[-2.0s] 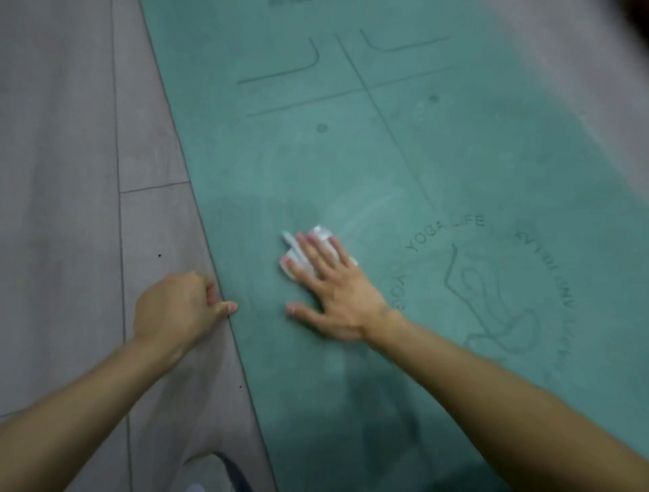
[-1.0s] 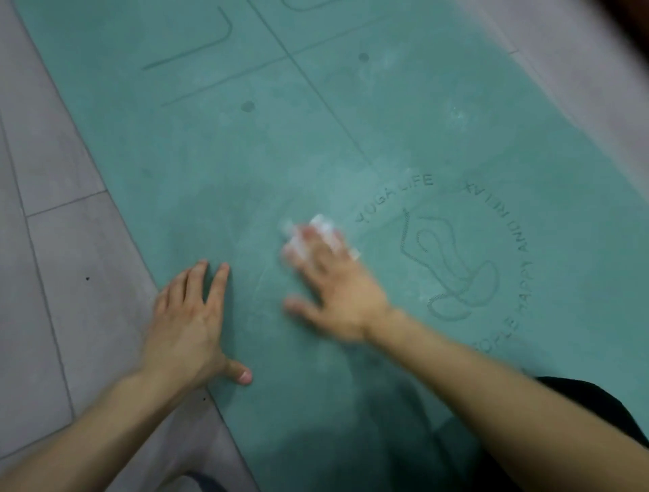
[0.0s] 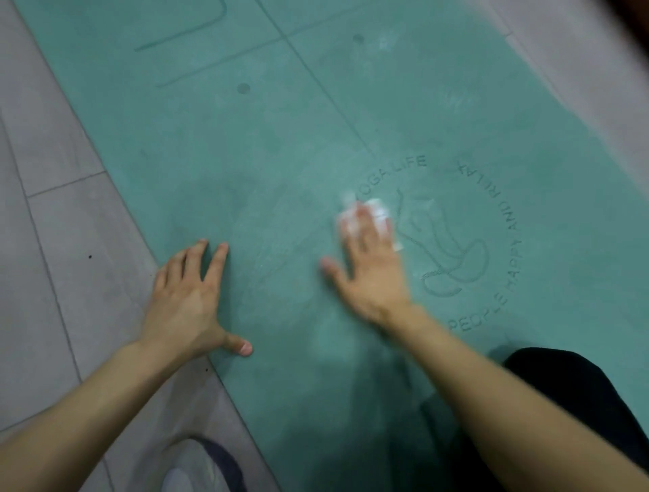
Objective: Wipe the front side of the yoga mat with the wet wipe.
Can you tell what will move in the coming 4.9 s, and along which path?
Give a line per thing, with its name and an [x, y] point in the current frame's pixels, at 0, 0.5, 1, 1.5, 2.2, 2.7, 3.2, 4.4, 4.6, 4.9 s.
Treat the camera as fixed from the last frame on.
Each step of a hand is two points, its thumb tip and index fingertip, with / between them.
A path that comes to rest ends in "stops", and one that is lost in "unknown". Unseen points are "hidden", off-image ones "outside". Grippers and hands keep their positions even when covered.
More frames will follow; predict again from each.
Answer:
white wet wipe: [366, 220] [270, 227] [196, 277] [173, 289] [249, 284] [279, 312] [316, 295] [411, 207] [387, 390] [430, 201]
left hand: [259, 353]/[221, 240] [176, 279]/[154, 241] [124, 259]/[123, 233] [108, 260]/[104, 266] [146, 273]/[150, 270] [283, 372]/[232, 357] [278, 383]/[243, 363] [319, 461]/[268, 354] [319, 461]/[270, 354] [317, 456]/[268, 353]
right hand: [325, 253]/[346, 208] [250, 279]/[254, 225] [208, 334]/[181, 281] [185, 344]/[155, 295] [259, 328]/[231, 287] [279, 364]/[260, 317] [312, 349]/[295, 299] [388, 240]/[390, 196] [414, 446]/[374, 401] [409, 238]/[410, 192]

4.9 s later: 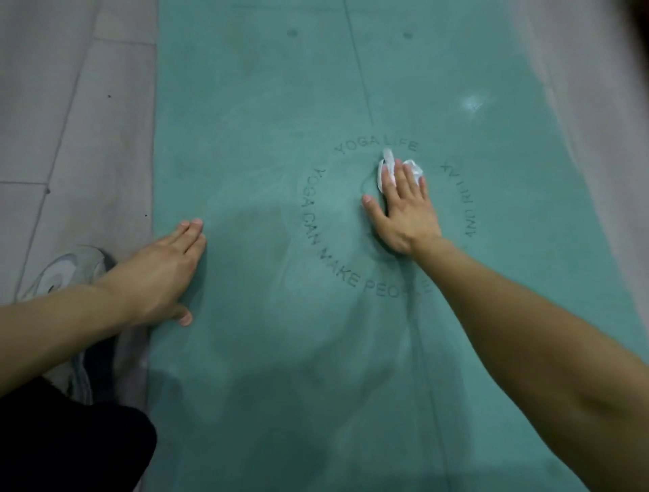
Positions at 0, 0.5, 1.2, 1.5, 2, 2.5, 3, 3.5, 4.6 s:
white wet wipe: [400, 173] [378, 152] [250, 290] [360, 139] [314, 163] [269, 157] [207, 146] [147, 223] [305, 270]
left hand: [196, 331]/[202, 230] [163, 351]/[178, 247] [195, 329]/[201, 228] [199, 327]/[203, 225] [194, 331]/[193, 235] [170, 329]/[187, 247] [162, 331]/[168, 289] [144, 345]/[153, 311] [212, 375]/[183, 316]
right hand: [366, 195]/[389, 163] [351, 172]/[368, 141] [261, 345]/[234, 297] [327, 154]/[350, 131] [284, 188]/[305, 153] [247, 187]/[260, 147] [176, 188]/[192, 142] [155, 255]/[134, 225] [297, 317]/[292, 266]

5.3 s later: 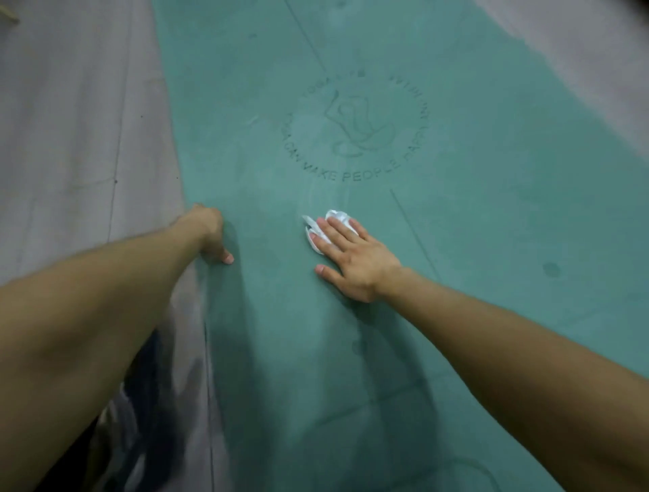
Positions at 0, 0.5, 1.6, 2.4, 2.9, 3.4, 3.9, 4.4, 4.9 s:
white wet wipe: [329, 230] [332, 231] [299, 99] [293, 231] [283, 250] [268, 235] [253, 229] [289, 174] [295, 158]
left hand: [243, 259]/[205, 237] [233, 271]/[203, 227] [213, 202]/[213, 204] [217, 202]/[213, 201] [223, 214]/[213, 203] [219, 215]/[211, 202] [222, 219]/[214, 202] [220, 223]/[214, 205] [216, 221]/[215, 203]
right hand: [318, 265]/[314, 230] [307, 260]/[319, 224] [282, 116]/[294, 91] [267, 270]/[273, 230] [273, 296]/[269, 249] [268, 266]/[258, 233] [249, 261]/[243, 228] [281, 199]/[281, 171] [285, 181]/[289, 153]

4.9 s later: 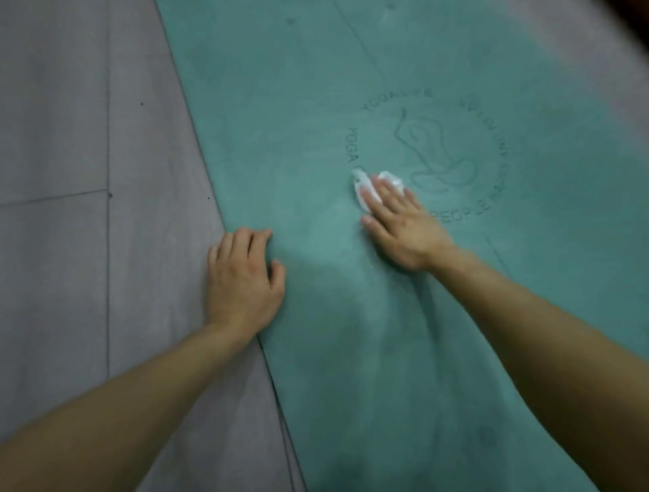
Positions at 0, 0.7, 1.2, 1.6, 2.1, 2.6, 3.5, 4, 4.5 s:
white wet wipe: [376, 190] [281, 191] [238, 231] [227, 174] [238, 227] [264, 227] [446, 247] [478, 273] [480, 250]
left hand: [272, 263]/[266, 236] [209, 248]/[200, 218] [205, 245]/[199, 216] [203, 247]/[199, 217] [203, 247]/[201, 218] [199, 251]/[196, 224] [289, 361]/[261, 366] [313, 370]/[271, 359] [371, 447]/[284, 371]
right hand: [364, 218]/[363, 181] [264, 240]/[267, 190] [244, 283]/[224, 234] [216, 210]/[215, 170] [237, 274]/[223, 224] [246, 266]/[251, 221] [415, 268]/[428, 234] [451, 302]/[460, 256] [462, 278]/[460, 237]

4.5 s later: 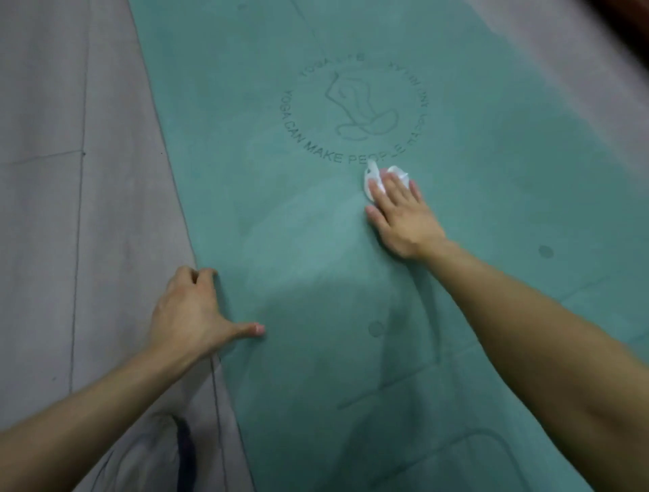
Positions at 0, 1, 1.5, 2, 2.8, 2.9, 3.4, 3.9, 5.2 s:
white wet wipe: [385, 182] [399, 153] [433, 184] [450, 229] [312, 319] [382, 287] [353, 312] [331, 336] [400, 348]
left hand: [273, 329]/[215, 282] [281, 345]/[223, 290] [282, 342]/[220, 291] [258, 343]/[221, 286] [286, 359]/[287, 306] [282, 361]/[273, 307] [286, 359]/[280, 311] [301, 397]/[251, 340] [300, 427]/[254, 346]
right hand: [368, 205]/[373, 174] [372, 161]/[390, 145] [399, 198]/[423, 176] [415, 245]/[440, 217] [293, 374]/[300, 318] [355, 333]/[369, 282] [330, 358]/[340, 310] [316, 400]/[318, 340] [381, 401]/[386, 342]

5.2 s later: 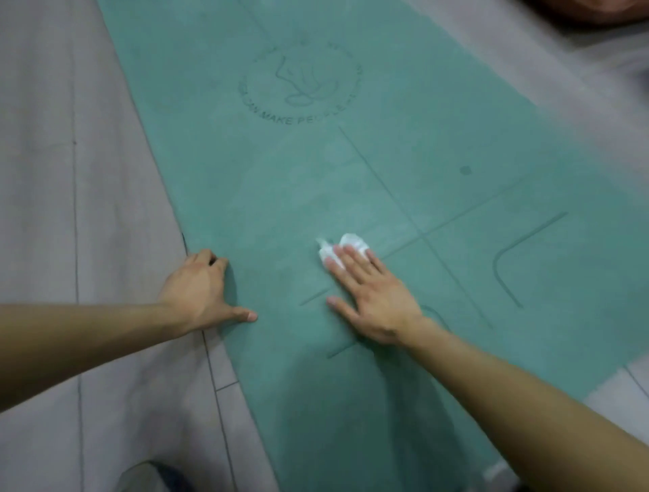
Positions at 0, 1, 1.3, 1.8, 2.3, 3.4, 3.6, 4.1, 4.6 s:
white wet wipe: [344, 252] [273, 249] [232, 309] [226, 306] [200, 282] [289, 321] [389, 202] [412, 215] [407, 236]
left hand: [265, 317]/[227, 270] [197, 259]/[180, 215] [202, 257]/[174, 203] [186, 226]/[171, 197] [176, 208]/[168, 190] [235, 298]/[204, 269] [261, 325]/[210, 274] [255, 373]/[213, 270] [253, 378]/[211, 272]
right hand: [331, 294]/[334, 251] [282, 290]/[267, 253] [251, 366]/[221, 319] [251, 355]/[214, 317] [222, 328]/[194, 295] [315, 359]/[282, 326] [362, 236]/[372, 199] [378, 251]/[393, 212] [373, 278]/[389, 233]

